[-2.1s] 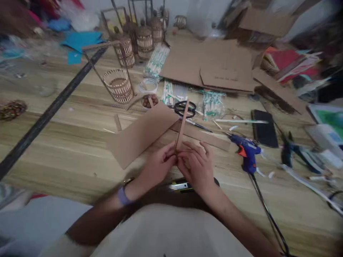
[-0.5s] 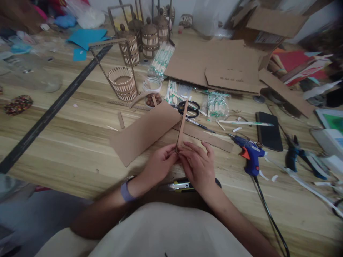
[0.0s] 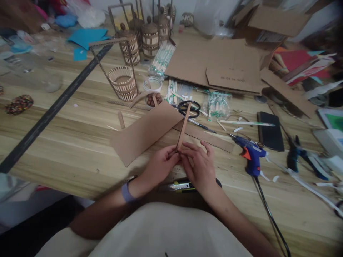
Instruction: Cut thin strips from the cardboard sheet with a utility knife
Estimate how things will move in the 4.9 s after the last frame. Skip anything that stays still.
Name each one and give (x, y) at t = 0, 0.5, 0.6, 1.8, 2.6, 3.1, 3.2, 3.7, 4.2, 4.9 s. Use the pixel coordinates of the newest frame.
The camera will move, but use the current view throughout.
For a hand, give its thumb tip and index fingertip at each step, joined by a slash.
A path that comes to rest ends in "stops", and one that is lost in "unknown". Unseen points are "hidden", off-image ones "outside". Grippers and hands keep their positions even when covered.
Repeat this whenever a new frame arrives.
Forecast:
thin corrugated cardboard strip: (184, 128) (184, 129) (184, 129) (185, 129) (189, 135) (184, 134) (184, 134) (186, 138) (185, 140) (184, 141)
curly brown paper strip: hidden hidden hidden hidden (201, 150) (194, 152) (196, 152) (202, 153) (207, 152) (208, 155)
left hand: (184, 154)/(190, 151) (186, 154)/(192, 153) (187, 154)/(192, 153) (181, 152)/(188, 152) (181, 157)/(190, 157) (183, 154)/(188, 156) (183, 155)/(189, 158) (186, 158)/(191, 159) (185, 157)/(192, 159) (184, 156)/(189, 161)
right hand: (183, 154)/(180, 155) (186, 153)/(181, 152) (187, 153)/(182, 152) (182, 154)/(180, 153) (195, 151)/(191, 150) (185, 154)/(182, 154) (187, 154)/(183, 153) (190, 155)/(186, 153) (189, 154)/(184, 152) (186, 156)/(180, 154)

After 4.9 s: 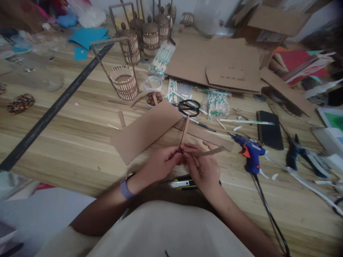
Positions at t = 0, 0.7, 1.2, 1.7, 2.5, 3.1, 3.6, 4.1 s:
curly brown paper strip: (207, 153) (211, 154) (213, 150) (221, 145) (225, 148) (226, 148) (214, 144) (227, 147)
left hand: (184, 154)/(189, 159) (184, 153)/(189, 157) (184, 153)/(191, 154) (185, 157)/(191, 158) (186, 155)/(191, 155) (184, 157)/(189, 161) (183, 153)/(188, 156) (183, 153)/(190, 152)
right hand: (185, 154)/(180, 152) (185, 153)/(180, 151) (186, 154)/(182, 152) (194, 150)/(188, 149) (191, 152)/(184, 151) (193, 151)/(187, 150) (185, 154)/(179, 152) (187, 154)/(181, 152)

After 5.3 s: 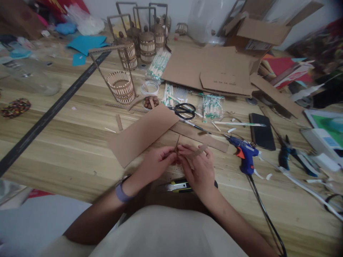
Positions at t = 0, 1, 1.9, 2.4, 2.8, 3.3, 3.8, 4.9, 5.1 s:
thin corrugated cardboard strip: (176, 148) (178, 151) (177, 152) (175, 153) (154, 162) (150, 148) (91, 110) (110, 116) (110, 116)
curly brown paper strip: (204, 147) (219, 138) (212, 138) (208, 138) (195, 153) hidden hidden hidden hidden
left hand: (179, 155)/(185, 157) (179, 156)/(186, 158) (179, 157)/(185, 155) (176, 155)/(183, 155) (163, 133)/(161, 137) (154, 117)/(150, 125) (131, 92)/(136, 94) (172, 147)/(176, 141) (172, 149)/(176, 143)
right hand: (180, 155)/(177, 154) (186, 154)/(182, 154) (186, 155)/(182, 156) (186, 155)/(181, 153) (191, 154)/(191, 158) (154, 175)/(153, 179) (174, 170)/(170, 168) unknown

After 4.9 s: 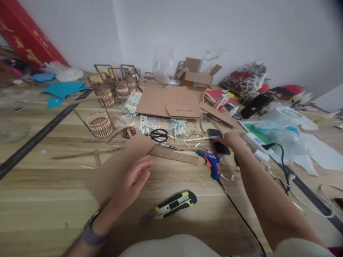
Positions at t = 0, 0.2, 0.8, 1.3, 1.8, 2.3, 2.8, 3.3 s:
black smartphone: hidden hidden (251, 128) (217, 134) (197, 137) (195, 131) (203, 133) (202, 133)
left hand: (148, 171)/(153, 164) (149, 172)/(153, 166) (150, 171)/(153, 171) (149, 171)/(152, 171) (148, 172)/(152, 172) (150, 173)/(153, 173) (146, 172)/(151, 172) (142, 171)/(147, 170)

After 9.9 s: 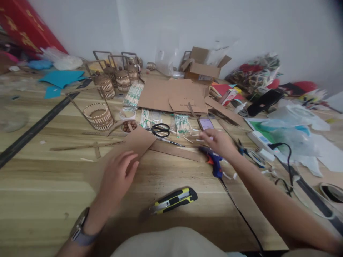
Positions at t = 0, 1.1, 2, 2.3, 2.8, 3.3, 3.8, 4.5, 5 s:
wide rectangular cardboard sheet: (121, 156) (144, 173) (149, 162) stops
long narrow cardboard piece: (175, 151) (158, 144) (148, 166) stops
left hand: (136, 161)/(137, 156) (134, 193)/(143, 164) (124, 181)/(126, 166) (118, 179)/(124, 169) (112, 179)/(121, 173) stops

